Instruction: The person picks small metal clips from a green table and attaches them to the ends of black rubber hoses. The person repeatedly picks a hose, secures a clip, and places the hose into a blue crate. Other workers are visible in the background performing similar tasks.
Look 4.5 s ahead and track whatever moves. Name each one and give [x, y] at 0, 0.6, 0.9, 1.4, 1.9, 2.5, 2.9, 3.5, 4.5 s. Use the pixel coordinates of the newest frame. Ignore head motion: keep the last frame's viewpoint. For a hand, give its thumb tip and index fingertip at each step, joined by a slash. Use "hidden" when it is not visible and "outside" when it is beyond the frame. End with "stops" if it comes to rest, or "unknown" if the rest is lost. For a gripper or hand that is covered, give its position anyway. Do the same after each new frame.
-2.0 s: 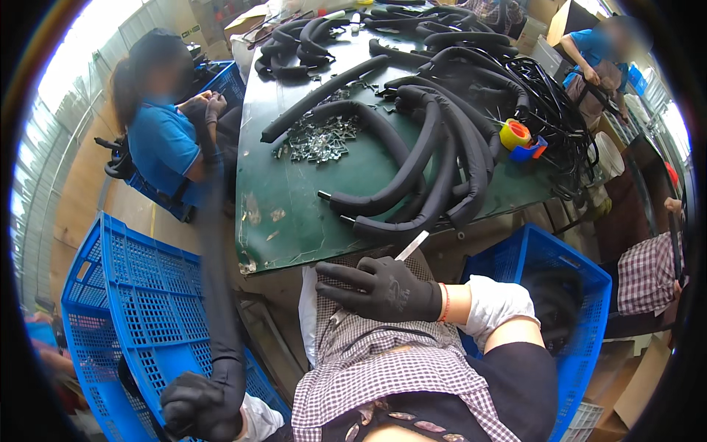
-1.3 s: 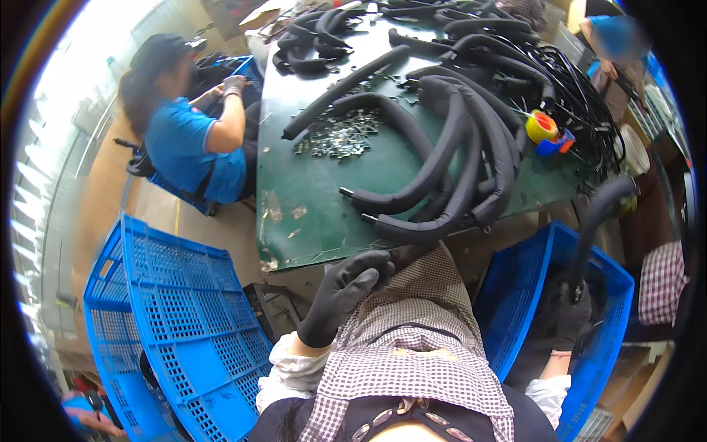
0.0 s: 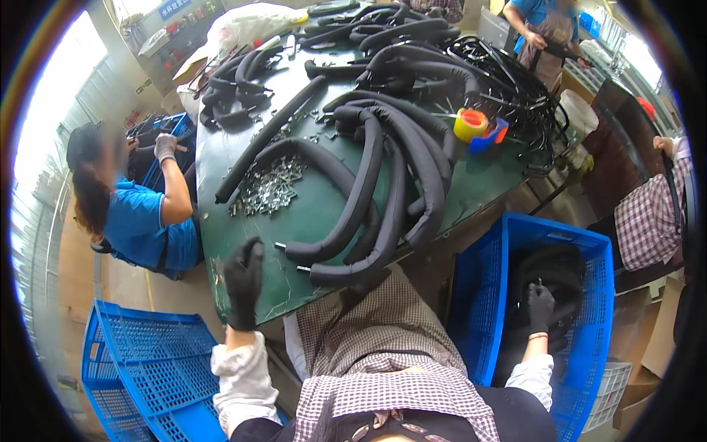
long straighter black padded hose: [268, 131] [268, 131] [276, 128] [281, 43] [388, 94] stops
curved black padded hose: [365, 188] [365, 188] [365, 188] [365, 188] [366, 174] [250, 144] [138, 358] [273, 384] [291, 358]
flat metal hand tool: [539, 287] [469, 275] [471, 257] [452, 252] [459, 247] [418, 271] [306, 315] [268, 366] hidden
left hand: [260, 251]/[259, 242] [229, 203]/[215, 190] [238, 190]/[224, 177] [273, 149]/[262, 120] [350, 224]/[334, 194] [284, 248]/[243, 193] [198, 395]/[184, 367] [290, 390]/[259, 375] [302, 362]/[284, 351]
right hand: [531, 286]/[534, 291] [460, 273]/[463, 270] [459, 255]/[464, 251] [440, 250]/[443, 247] [443, 244]/[448, 238] [395, 278]/[388, 269] [286, 330]/[280, 330] [268, 375]/[273, 366] [278, 218]/[276, 209]

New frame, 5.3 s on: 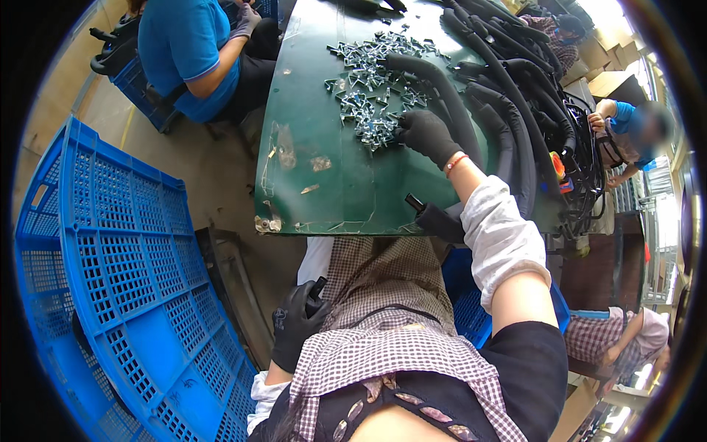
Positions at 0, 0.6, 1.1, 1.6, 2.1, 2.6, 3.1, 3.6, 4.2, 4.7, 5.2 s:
curved black padded hose: [315, 296] [301, 297] [309, 303] [324, 306] [291, 306] [291, 306] [291, 306] [291, 306] [291, 306] [237, 359] [305, 391]
flat metal hand tool: hidden [400, 299] [357, 318] [356, 299] [356, 291] [346, 295] [389, 285] [401, 271] [400, 272] [353, 263] [401, 263]
small metal spring clip: [395, 119] [359, 277] [329, 309] [342, 308] [346, 307] [347, 310] [347, 312] hidden hidden hidden hidden
left hand: [328, 307]/[312, 284] [319, 316]/[311, 303] [334, 323]/[323, 306] [343, 324]/[336, 310] [352, 333]/[334, 311] [351, 335]/[336, 317] [351, 333]/[336, 314] [354, 337]/[339, 316] [354, 340]/[344, 319] [225, 423]/[201, 401] [158, 375]/[127, 357]
right hand: [396, 132]/[402, 127] [377, 302]/[366, 284] [344, 329]/[329, 305] [343, 319]/[352, 306] [355, 316]/[351, 298] [349, 326]/[351, 316] [370, 308]/[363, 301] [380, 303]/[368, 302] [374, 312]/[365, 313] [353, 281]/[346, 252] [381, 291]/[384, 287]

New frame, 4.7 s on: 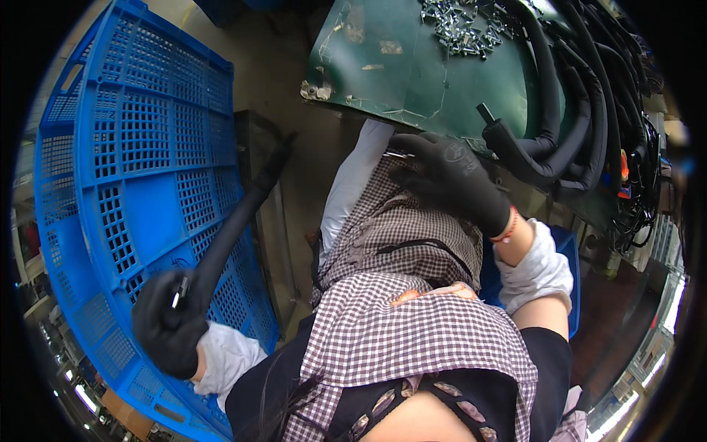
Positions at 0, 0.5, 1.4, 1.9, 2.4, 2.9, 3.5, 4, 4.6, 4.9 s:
curved black padded hose: [232, 230] [299, 293] [315, 155] [321, 169] [330, 163] [328, 173] [302, 171] [317, 177] [315, 184] [317, 185]
flat metal hand tool: [402, 156] [457, 172] [517, 90] [482, 118] [479, 139] [475, 160] [389, 193] [404, 181] [394, 180] [392, 194]
small metal spring clip: hidden hidden hidden hidden [460, 48] [368, 158] [374, 190] [386, 195] [378, 211] [380, 212]
left hand: [194, 309]/[174, 275] [140, 239]/[116, 218] [334, 200]/[331, 163] [353, 196]/[352, 178] [362, 191]/[362, 175] [364, 202]/[363, 181] [374, 215]/[373, 191] [381, 235]/[370, 197] [378, 244]/[367, 212] [381, 245]/[373, 218]
right hand: [396, 177]/[397, 141] [426, 196]/[429, 195] [460, 54]/[462, 55] [417, 114]/[419, 96] [457, 49]/[459, 56] [401, 186]/[394, 171] [363, 214]/[372, 206] [393, 209]/[391, 193] [395, 219]/[385, 216] [396, 229]/[388, 224]

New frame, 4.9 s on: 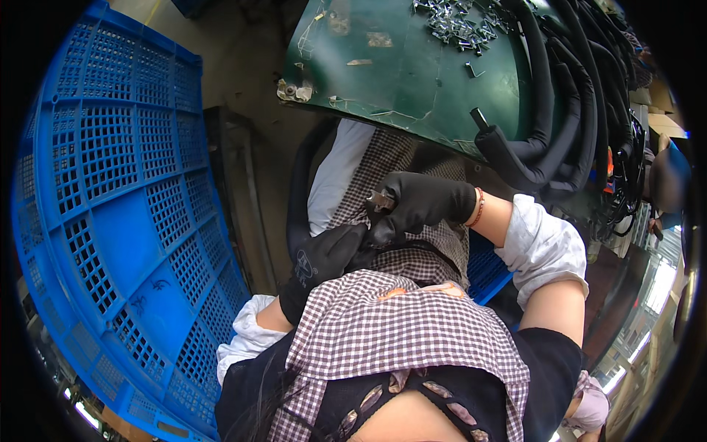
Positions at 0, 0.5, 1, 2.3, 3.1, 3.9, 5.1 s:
curved black padded hose: [298, 193] [300, 188] [300, 190] [570, 242] [516, 283] hidden hidden
curved black padded hose: [541, 69] [541, 69] [541, 69] [541, 69] [541, 69] [577, 87] [289, 196]
flat metal hand tool: [380, 201] [443, 197] [461, 180] [564, 286] [533, 303] [529, 215] [384, 183]
left hand: [370, 254]/[361, 227] [365, 247]/[357, 217] [366, 250]/[362, 223] [612, 236]/[625, 148] [509, 225]/[516, 206] [532, 139]/[533, 126] [319, 261]/[311, 227]
right hand: [386, 238]/[377, 233] [407, 217]/[404, 209] [421, 221]/[408, 213] [530, 282]/[566, 289] [537, 296]/[528, 304] [507, 200]/[519, 176] [334, 160]/[337, 178]

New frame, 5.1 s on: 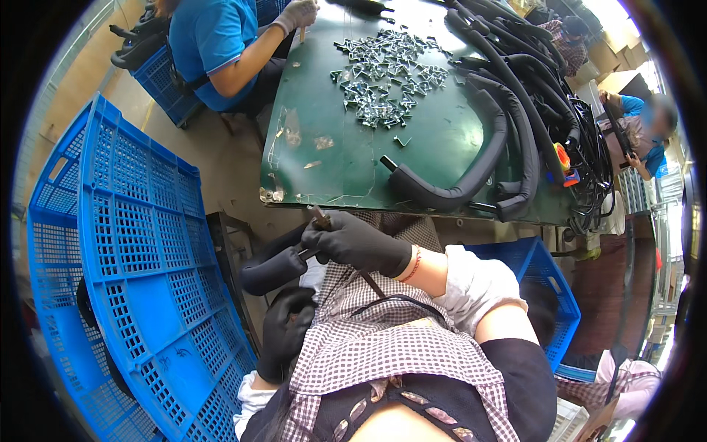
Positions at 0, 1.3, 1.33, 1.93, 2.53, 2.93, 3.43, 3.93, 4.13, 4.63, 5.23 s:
curved black padded hose: [274, 265] [306, 262] [307, 264] [291, 255] [292, 263] [292, 265] [292, 265] [290, 270] [256, 306] [291, 351] [306, 269]
flat metal hand tool: [345, 249] [365, 269] [365, 269] [359, 258] [353, 262] [349, 265] [407, 246] [426, 216] [369, 236] [384, 239] [396, 137]
small metal spring clip: [402, 141] [313, 272] [313, 273] [344, 270] hidden hidden hidden hidden hidden hidden hidden
left hand: [311, 320]/[299, 294] [323, 286]/[319, 271] [324, 287]/[319, 272] [340, 292]/[339, 276] [349, 304]/[340, 287] [349, 303]/[337, 286] [353, 301]/[340, 286] [302, 301]/[288, 289] [219, 347]/[189, 318] [130, 330]/[112, 308] [328, 283]/[308, 247]
right hand: [304, 239]/[310, 252] [340, 288]/[327, 270] [337, 289]/[324, 269] [346, 278]/[350, 271] [358, 287]/[362, 279] [352, 281]/[358, 274] [379, 274]/[380, 269] [387, 247]/[390, 240] [367, 254]/[367, 237] [366, 256]/[367, 253] [398, 153]/[406, 148]

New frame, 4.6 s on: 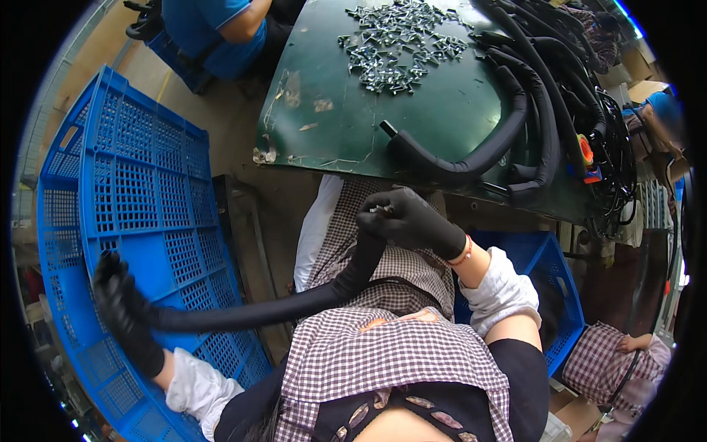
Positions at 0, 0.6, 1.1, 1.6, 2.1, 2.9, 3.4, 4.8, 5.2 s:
curved black padded hose: [265, 314] [298, 231] [293, 221] [296, 242] [299, 208] [288, 222] [290, 229] [316, 269] [213, 260]
flat metal hand tool: [381, 209] [409, 103] [379, 147] [347, 196] [359, 238] [355, 229] [352, 246] [431, 193] [429, 202]
small metal spring clip: hidden hidden [431, 91] [315, 224] [344, 237] [345, 239] hidden hidden hidden
left hand: [120, 277]/[107, 256] [318, 249]/[302, 209] [308, 242]/[310, 218] [316, 243]/[318, 226] [342, 256]/[347, 235] [351, 274]/[343, 244] [352, 286]/[345, 260] [350, 278]/[349, 252] [220, 245]/[204, 227]
right hand: [358, 225]/[362, 221] [408, 119]/[418, 116] [426, 103]/[432, 105] [323, 246]/[331, 233] [338, 258]/[347, 250] [353, 258]/[355, 247] [350, 275]/[356, 267] [383, 242]/[382, 234] [389, 226]/[391, 207]

